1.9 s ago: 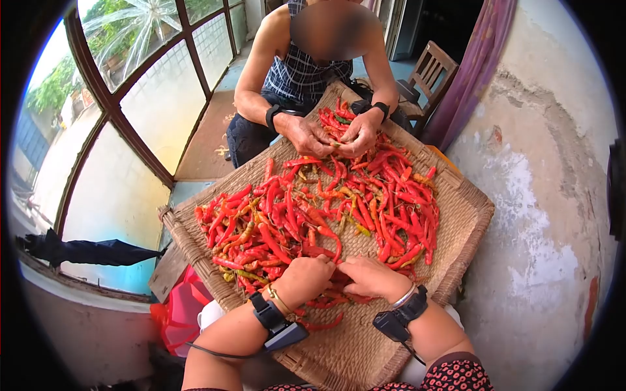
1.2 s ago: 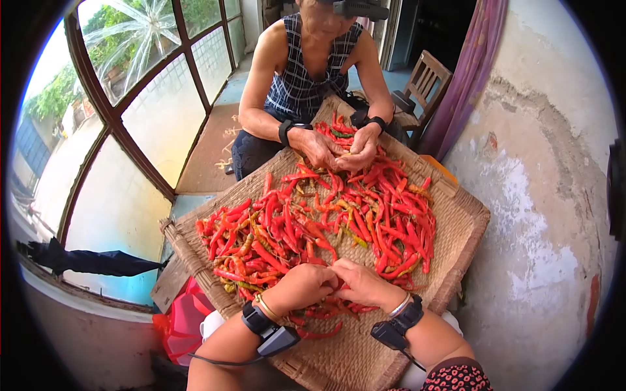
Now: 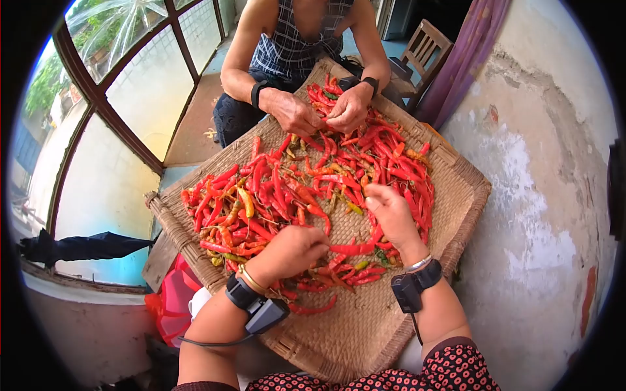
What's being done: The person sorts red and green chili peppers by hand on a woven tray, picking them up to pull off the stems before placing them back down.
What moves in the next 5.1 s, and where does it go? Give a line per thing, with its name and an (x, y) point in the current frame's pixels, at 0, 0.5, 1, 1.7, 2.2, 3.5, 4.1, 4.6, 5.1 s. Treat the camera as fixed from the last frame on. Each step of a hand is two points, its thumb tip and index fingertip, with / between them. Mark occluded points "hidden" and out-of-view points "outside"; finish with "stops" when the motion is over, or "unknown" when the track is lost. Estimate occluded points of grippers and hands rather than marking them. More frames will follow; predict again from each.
plump red chili pepper: (356, 248) (349, 223) (342, 198) stops
wrinkled yellow-orange chili pepper: hidden hidden hidden hidden (323, 264) (312, 203) (344, 258) hidden hidden
slender orange chili pepper: hidden hidden hidden (333, 255) (359, 192) hidden hidden hidden hidden
left hand: (326, 249)/(325, 245) (317, 249)/(314, 238) (327, 278)/(316, 259) (326, 261)/(320, 253) (322, 246)/(319, 236) (310, 217)/(307, 193) (332, 257)/(332, 247) (327, 285)/(332, 270) (323, 283)/(320, 277)
right hand: (368, 197)/(368, 182) (353, 235)/(352, 234) (342, 266)/(338, 256) (339, 252)/(340, 250) (370, 197)/(371, 177) (369, 205)/(370, 200) (349, 239)/(347, 236) (355, 252)/(350, 238) (360, 249)/(364, 245)

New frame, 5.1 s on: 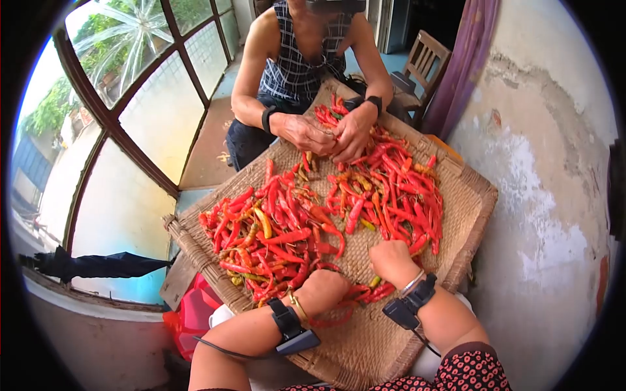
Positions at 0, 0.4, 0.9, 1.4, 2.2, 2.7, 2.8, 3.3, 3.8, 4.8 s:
short red chili pepper: hidden hidden hidden hidden hidden (370, 260) (356, 257) (376, 234) (374, 235) hidden
left hand: (339, 297)/(336, 291) (339, 290)/(336, 288) (347, 272)/(342, 268) (355, 271)/(350, 261) (374, 302)/(389, 286) (358, 280)/(359, 276) (354, 273)/(355, 271) (344, 272)/(344, 266) (296, 239)/(287, 219) (339, 268)/(335, 256)
right hand: (374, 263)/(378, 259) (367, 243)/(371, 233) (352, 269)/(346, 262) (358, 265)/(353, 262) (371, 233)/(368, 227) (369, 245)/(366, 238) (362, 261)/(357, 251) (378, 229)/(376, 221) (369, 243)/(369, 229) (360, 256)/(356, 252)

